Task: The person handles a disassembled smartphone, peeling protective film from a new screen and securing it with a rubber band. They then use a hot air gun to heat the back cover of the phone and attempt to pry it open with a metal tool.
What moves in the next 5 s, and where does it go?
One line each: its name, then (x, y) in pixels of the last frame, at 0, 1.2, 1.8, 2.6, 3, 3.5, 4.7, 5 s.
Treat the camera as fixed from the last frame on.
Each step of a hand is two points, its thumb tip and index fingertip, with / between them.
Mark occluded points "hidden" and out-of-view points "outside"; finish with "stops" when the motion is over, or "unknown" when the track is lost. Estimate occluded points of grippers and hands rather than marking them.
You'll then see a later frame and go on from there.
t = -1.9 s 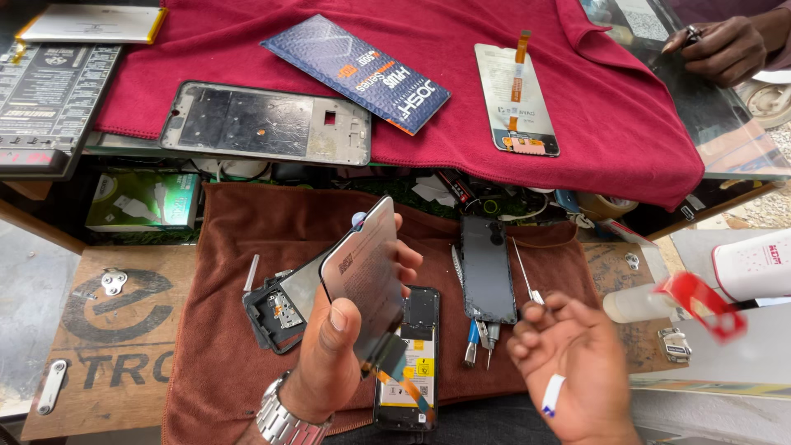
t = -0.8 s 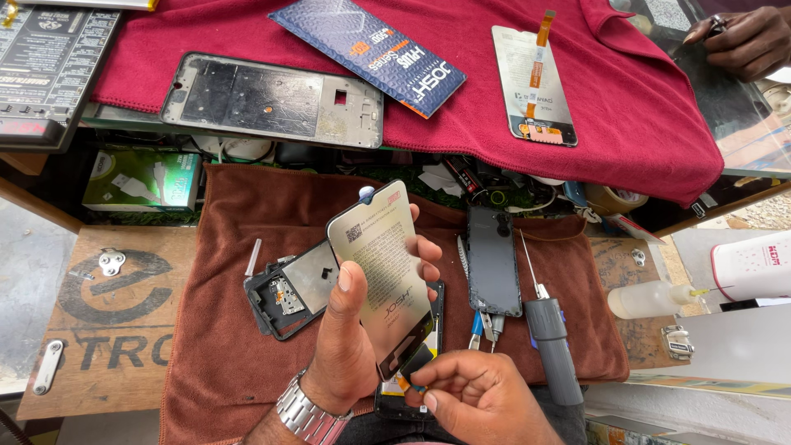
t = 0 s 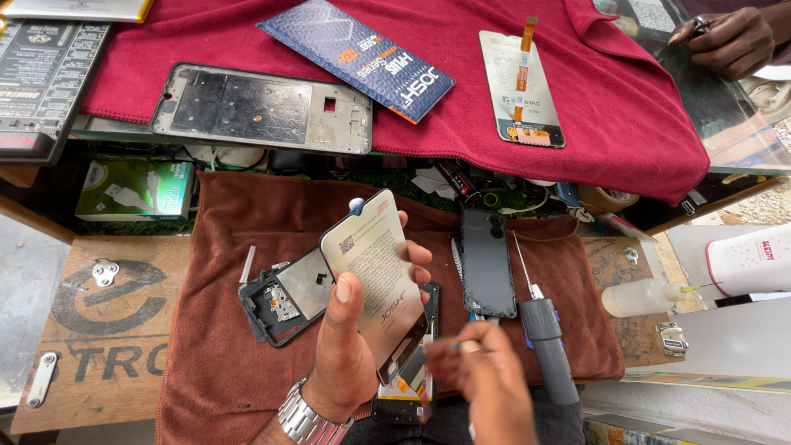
new phone screen with orange flex cable: (377, 287) (380, 285) (378, 288) (504, 348) (470, 354) (453, 361) (483, 340) (508, 352)
left hand: (341, 277)/(393, 220) (348, 279)/(398, 221) (350, 281)/(390, 227) (434, 324)/(451, 255) (465, 342)/(480, 306) (457, 327)/(469, 301) (440, 291)/(424, 273) (480, 323)/(475, 313)
right hand: (468, 342)/(457, 343) (529, 314)/(559, 265) (545, 328)/(547, 274) (557, 312)/(527, 280) (520, 317)/(507, 290) (476, 333)/(475, 301) (516, 324)/(515, 285) (534, 351)/(536, 319)

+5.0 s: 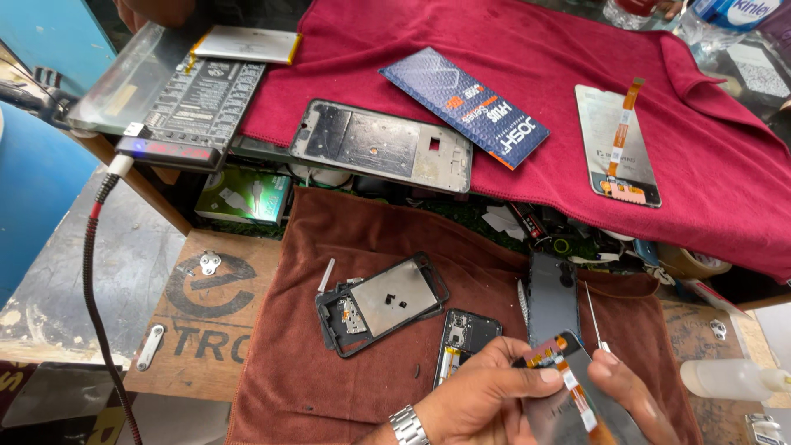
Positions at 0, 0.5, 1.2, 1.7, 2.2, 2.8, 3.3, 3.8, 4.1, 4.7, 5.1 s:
new phone screen with orange flex cable: (572, 402) (552, 377) (697, 423) (567, 413) (546, 384) (506, 345) (454, 318) (480, 325) (414, 353) (451, 374) (445, 375)
metal phone mid-frame: (383, 146) (383, 146) (389, 219) (470, 316) (506, 329) (501, 350) (454, 323) (485, 323) (441, 356) (462, 376) (455, 376)
left hand: (546, 366)/(539, 355) (444, 235)/(416, 216) (351, 219)/(376, 183) (436, 288)/(454, 246) (481, 305)/(491, 260) (479, 300)/(523, 287) (388, 250)/(466, 236) (423, 258)/(428, 243) (400, 267)/(435, 281) (460, 319)/(481, 314) (452, 312)/(477, 311)
right hand: (601, 406)/(606, 373) (543, 397)/(540, 367) (590, 368)/(572, 358) (562, 412)/(536, 364) (527, 426)/(532, 332) (488, 384)/(567, 288) (500, 382)/(496, 345) (504, 394)/(520, 367) (454, 428)/(461, 412) (465, 381)/(476, 360) (464, 385)/(480, 365)

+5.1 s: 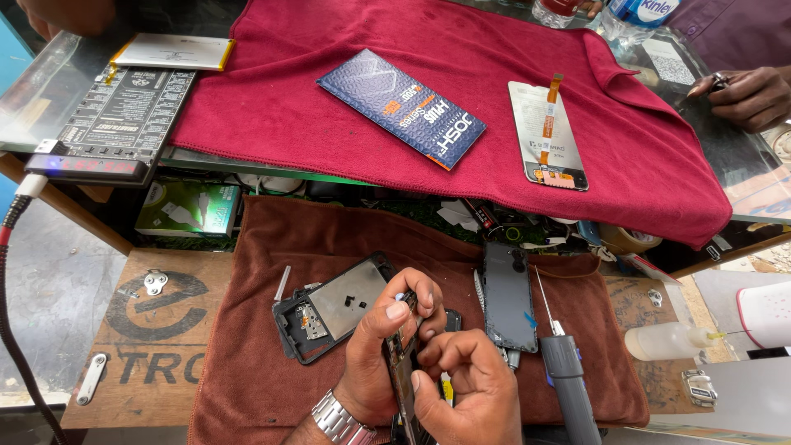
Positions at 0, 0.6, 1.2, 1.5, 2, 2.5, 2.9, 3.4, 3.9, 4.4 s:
metal phone mid-frame: (404, 371) (401, 373) (399, 351) (452, 309) (440, 312) (437, 318) (442, 341) (451, 337) (438, 337) (463, 351)
left hand: (395, 308)/(423, 305) (393, 305)/(419, 308) (346, 283)/(399, 249) (417, 287)/(445, 276) (428, 307)/(442, 293) (423, 293)/(439, 295) (435, 303)/(449, 309) (443, 307)/(455, 309) (423, 297)/(446, 293) (450, 314)/(475, 309)
right hand: (420, 378)/(434, 357) (415, 380)/(413, 349) (431, 382)/(426, 329) (467, 351)/(452, 333) (453, 367)/(445, 337) (440, 367)/(437, 334) (511, 264)/(511, 254) (510, 222)/(523, 196) (473, 332)/(474, 333) (596, 322)/(513, 320)

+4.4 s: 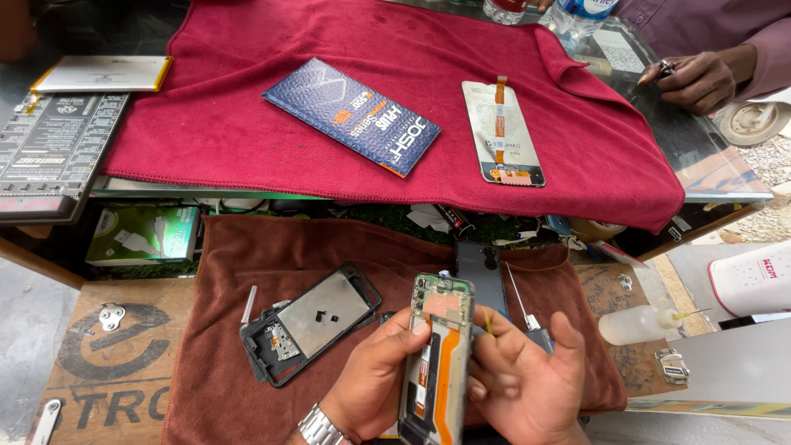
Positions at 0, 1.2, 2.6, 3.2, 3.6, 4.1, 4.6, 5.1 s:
metal phone mid-frame: (436, 358) (454, 355) (439, 359) (444, 364) (469, 379) (427, 347) (451, 341) (475, 378)
yellow rubber band: (488, 324) hidden hidden (500, 297) (495, 366) (485, 311) (513, 293) (492, 352)
left hand: (420, 322)/(446, 315) (447, 341)/(442, 346) (441, 337)/(428, 349) (443, 343)/(448, 344) (457, 375)/(470, 338) (419, 314)/(432, 288) (440, 333)/(441, 295) (470, 372)/(484, 332)
right hand: (562, 319)/(482, 324) (451, 327)/(463, 296) (446, 328)/(455, 308) (498, 315)/(498, 282) (477, 435)/(465, 315) (595, 300)/(563, 359) (698, 303)/(564, 236) (507, 308)/(469, 330)

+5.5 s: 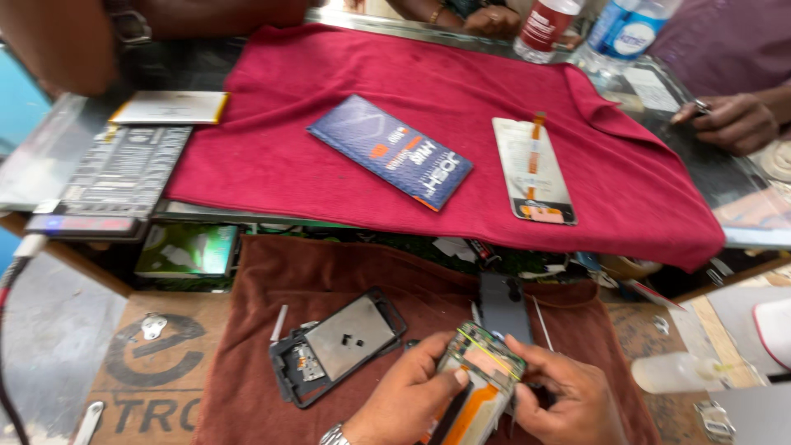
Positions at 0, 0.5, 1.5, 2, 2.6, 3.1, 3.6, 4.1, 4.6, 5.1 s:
metal phone mid-frame: (473, 389) (290, 316) (378, 333) (467, 387) (457, 385) (449, 384) (446, 385) (449, 387) (454, 390) (453, 394)
yellow rubber band: (489, 354) (315, 255) (390, 278) (478, 355) (473, 348) (469, 346) (466, 345) (468, 346) stops
small black camera module: hidden hidden hidden (649, 440) hidden hidden (518, 337) (587, 387) (554, 380) hidden
left hand: (465, 370)/(478, 341) (292, 279)/(308, 257) (383, 305)/(394, 282) (463, 382)/(478, 347) (455, 375)/(470, 339) (457, 368)/(465, 354) (453, 365)/(460, 352) (456, 367)/(464, 353) (460, 369)/(465, 357) (461, 381)/(453, 371)
right hand: (521, 390)/(514, 339) (481, 327)/(477, 311) (453, 316)/(453, 304) (654, 431)/(640, 439) (552, 367)/(531, 347) (527, 347)/(517, 339) (544, 347)/(511, 328) (597, 388)/(572, 356) (566, 380)/(556, 370) (492, 349)/(489, 339)

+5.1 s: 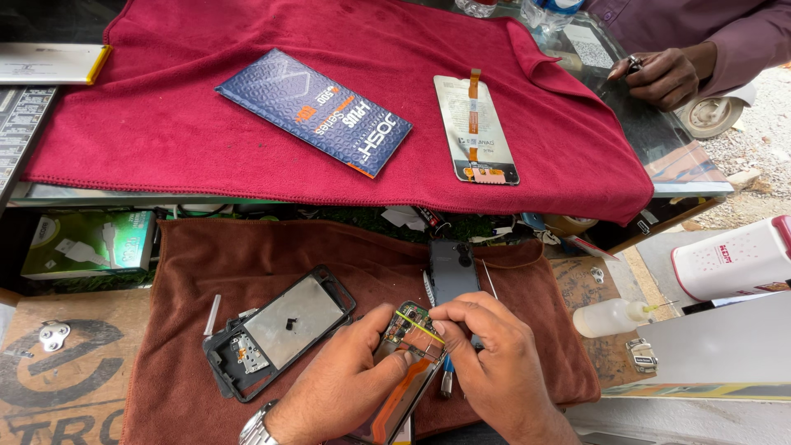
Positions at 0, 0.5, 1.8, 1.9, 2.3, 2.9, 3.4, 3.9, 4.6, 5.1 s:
metal phone mid-frame: (402, 371) (405, 375) (226, 310) (248, 318) (281, 334) (307, 345) (328, 352) (331, 353) (387, 371) (392, 376)
yellow rubber band: (418, 326) (415, 326) (232, 241) (261, 252) (302, 269) (330, 282) (352, 289) (354, 291) (389, 306) (392, 311)
small black camera module: hidden hidden (313, 317) (348, 327) (407, 371) hidden hidden hidden hidden hidden
left hand: (409, 357)/(402, 348) (410, 362)/(402, 355) (227, 264)/(241, 243) (253, 273)/(266, 257) (291, 291)/(304, 273) (321, 305)/(331, 289) (339, 314)/(351, 296) (343, 315)/(355, 296) (391, 341)/(395, 316) (396, 346)/(397, 329)
right hand: (437, 322)/(434, 312) (435, 323)/(434, 315) (321, 323)/(318, 314) (348, 331)/(341, 328) (408, 373)/(399, 366) (432, 390)/(433, 382) (434, 411)/(434, 403) (428, 420)/(430, 414) (418, 311)/(418, 309) (412, 304)/(415, 302)

